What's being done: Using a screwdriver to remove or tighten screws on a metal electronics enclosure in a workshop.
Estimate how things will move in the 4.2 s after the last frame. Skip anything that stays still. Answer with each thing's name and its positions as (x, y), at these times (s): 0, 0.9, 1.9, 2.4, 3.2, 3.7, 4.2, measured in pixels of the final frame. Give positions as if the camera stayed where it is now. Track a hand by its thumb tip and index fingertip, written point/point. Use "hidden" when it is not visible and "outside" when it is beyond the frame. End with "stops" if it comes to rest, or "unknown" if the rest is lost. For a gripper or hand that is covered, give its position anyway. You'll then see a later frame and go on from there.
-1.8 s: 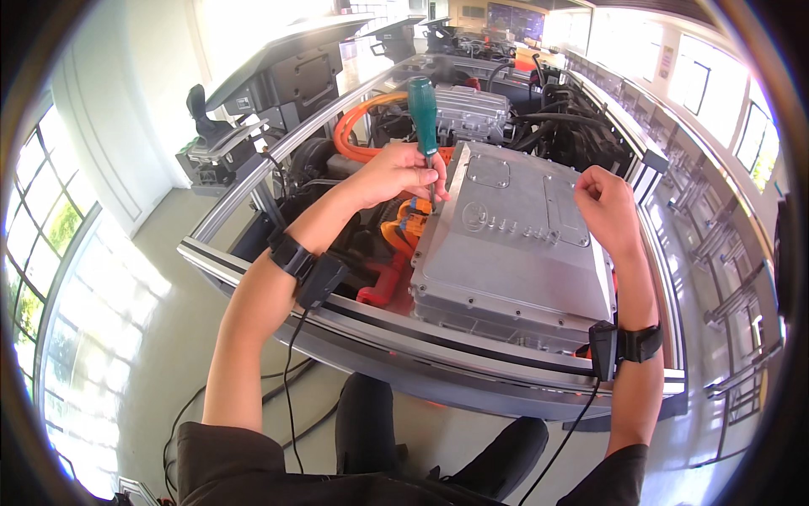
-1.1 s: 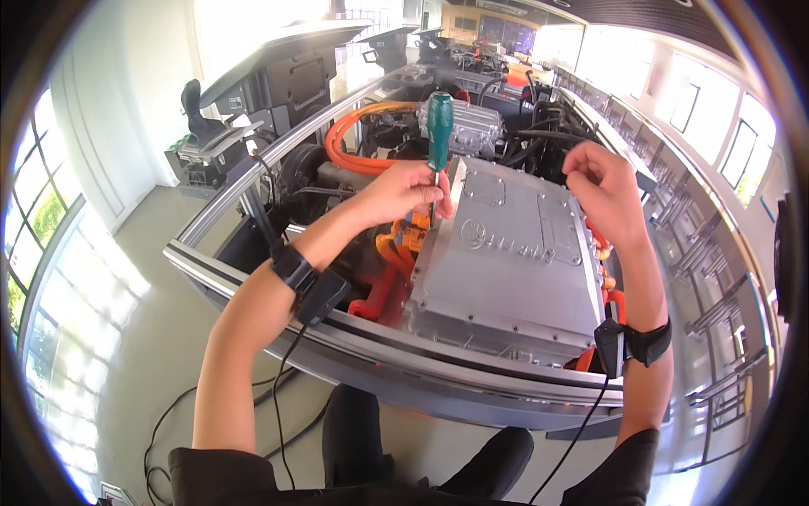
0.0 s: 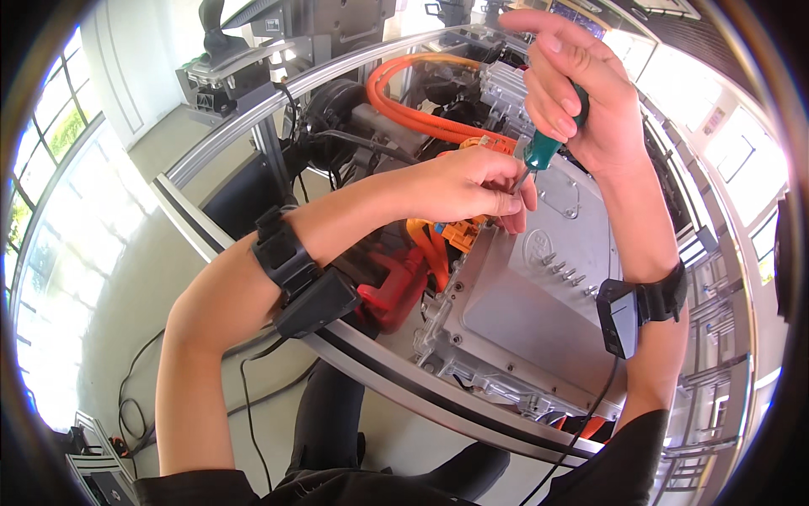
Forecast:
right hand: (552, 26)/(510, 54) (552, 74)/(564, 74) (565, 77)/(576, 75) (574, 91)/(553, 49) (550, 85)/(568, 54) (557, 70)/(563, 38) (564, 71)/(584, 75)

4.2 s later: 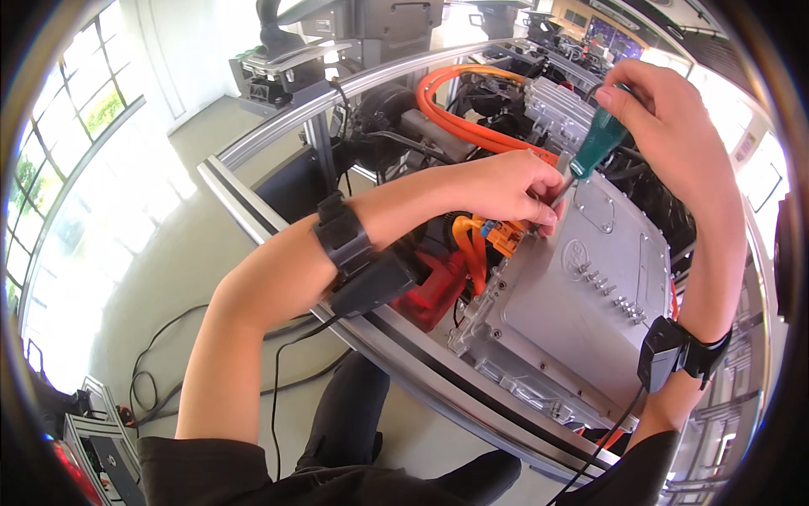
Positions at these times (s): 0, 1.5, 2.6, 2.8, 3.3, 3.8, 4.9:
left hand: (551, 220)/(551, 220) (547, 210)/(561, 212) (547, 205)/(569, 204) (550, 207)/(566, 202) (547, 203)/(569, 199) (554, 208)/(560, 197) (566, 202)/(562, 190)
right hand: (606, 92)/(623, 96) (614, 111)/(612, 76) (602, 92)/(619, 67) (606, 92)/(631, 82) (619, 118)/(606, 73) (600, 117)/(614, 90) (592, 105)/(605, 81)

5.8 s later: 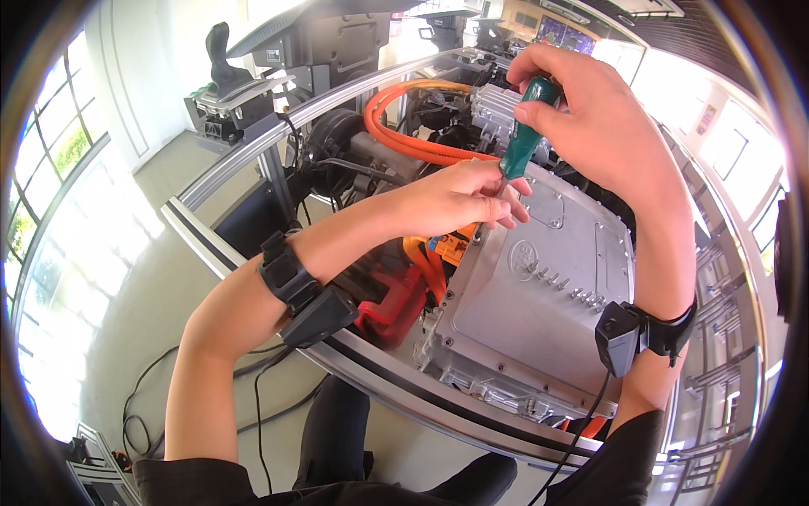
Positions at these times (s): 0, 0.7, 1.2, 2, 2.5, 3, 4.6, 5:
left hand: (506, 209)/(520, 198) (500, 202)/(518, 191) (497, 205)/(509, 196) (505, 205)/(502, 196) (500, 203)/(508, 190) (499, 205)/(503, 199) (500, 212)/(494, 205) (474, 239)/(476, 228)
right hand: (525, 104)/(530, 73) (535, 95)/(538, 68) (530, 88)/(554, 75) (536, 89)/(539, 65) (531, 95)/(527, 66) (516, 87)/(552, 73) (525, 102)/(536, 76) (525, 96)/(529, 71)

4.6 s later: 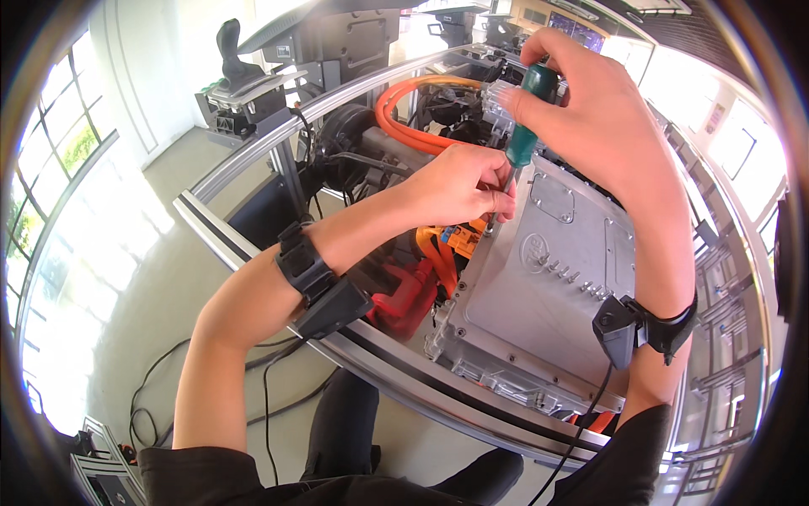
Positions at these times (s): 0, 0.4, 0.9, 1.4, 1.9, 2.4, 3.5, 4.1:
green-handled screwdriver: (522, 145) (532, 158) (601, 96) (630, 90) (619, 98) (605, 104) (577, 132) (575, 132)
small metal screw: hidden (489, 235) (510, 168) (533, 243) (525, 251) stops
left hand: (511, 205)/(505, 198) (485, 232)/(488, 221) (508, 180)/(513, 183) (519, 237)/(528, 236) (517, 253)/(525, 247) (515, 236)/(527, 233) (481, 201)/(483, 194) (480, 205)/(483, 199)
right hand: (536, 97)/(546, 72) (536, 91)/(539, 67) (618, 17)/(624, 11) (675, 22)/(677, 21) (649, 11)/(652, 1) (639, 23)/(634, 22) (578, 90)/(587, 81) (576, 93)/(587, 82)

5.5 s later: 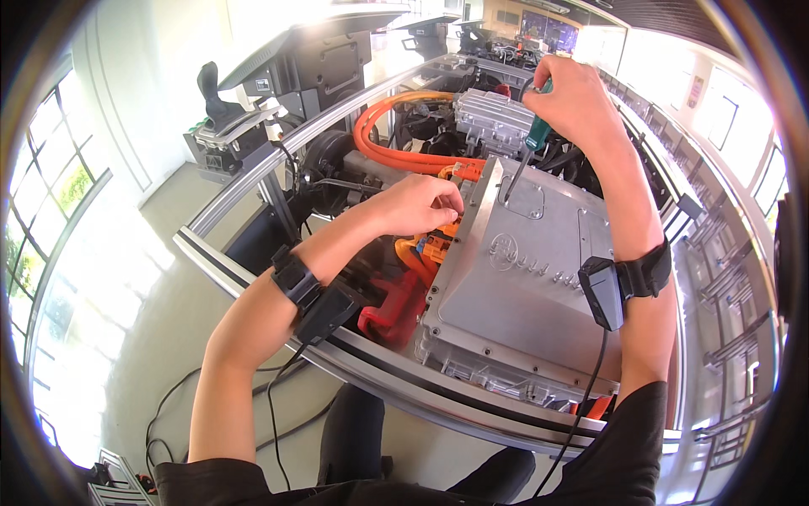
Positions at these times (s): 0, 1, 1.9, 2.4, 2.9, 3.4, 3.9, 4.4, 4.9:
green-handled screwdriver: (536, 137) (527, 137) hidden hidden hidden (519, 183) (537, 184) (532, 189) hidden
left hand: (453, 215)/(456, 209) (455, 217)/(458, 212) (445, 240)/(458, 234) (428, 265)/(445, 261) (440, 289)/(462, 277) (426, 300)/(467, 280) (392, 309)/(428, 282) (330, 306)/(357, 291) (393, 264)/(413, 261)
right hand: (534, 93)/(548, 83) (520, 93)/(528, 81) (522, 101)/(535, 94) (510, 148)/(517, 146) (526, 156)/(527, 174) (535, 178)/(536, 189) (550, 177)/(556, 186) (547, 186)/(550, 196) (521, 203)/(517, 210)

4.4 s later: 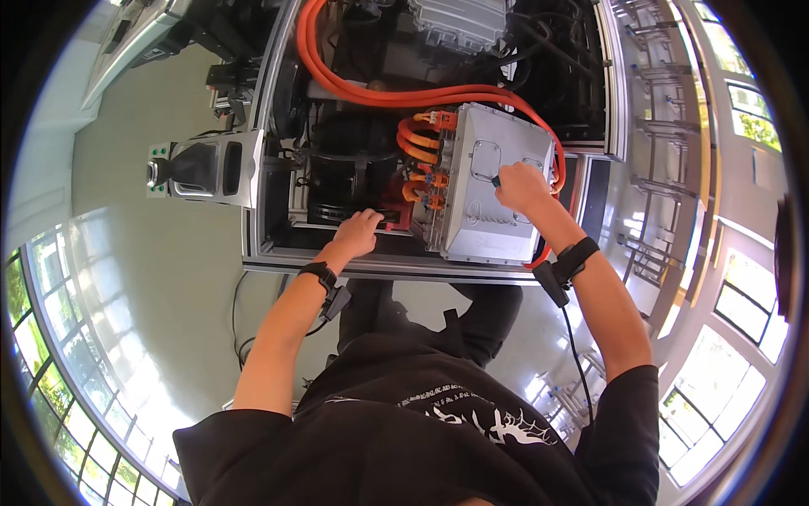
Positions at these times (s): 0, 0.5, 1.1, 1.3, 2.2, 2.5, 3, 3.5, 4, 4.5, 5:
left hand: (372, 236)/(381, 218) (403, 203)/(412, 192) (471, 184)/(472, 170) (468, 183)/(467, 172) (470, 178)/(470, 169) (473, 175)/(478, 168) (440, 168)/(447, 154) (455, 156)/(461, 146) (489, 159)/(496, 151) (474, 149)/(471, 145) (468, 171)/(468, 172)
right hand: (505, 189)/(505, 184) (487, 188)/(483, 184) (473, 182)/(471, 175) (475, 185)/(472, 177) (469, 183)/(466, 175) (471, 176)/(472, 174) (462, 170)/(467, 161) (452, 155)/(453, 150) (472, 142)/(483, 135) (488, 200)/(489, 193) (503, 205)/(498, 199)

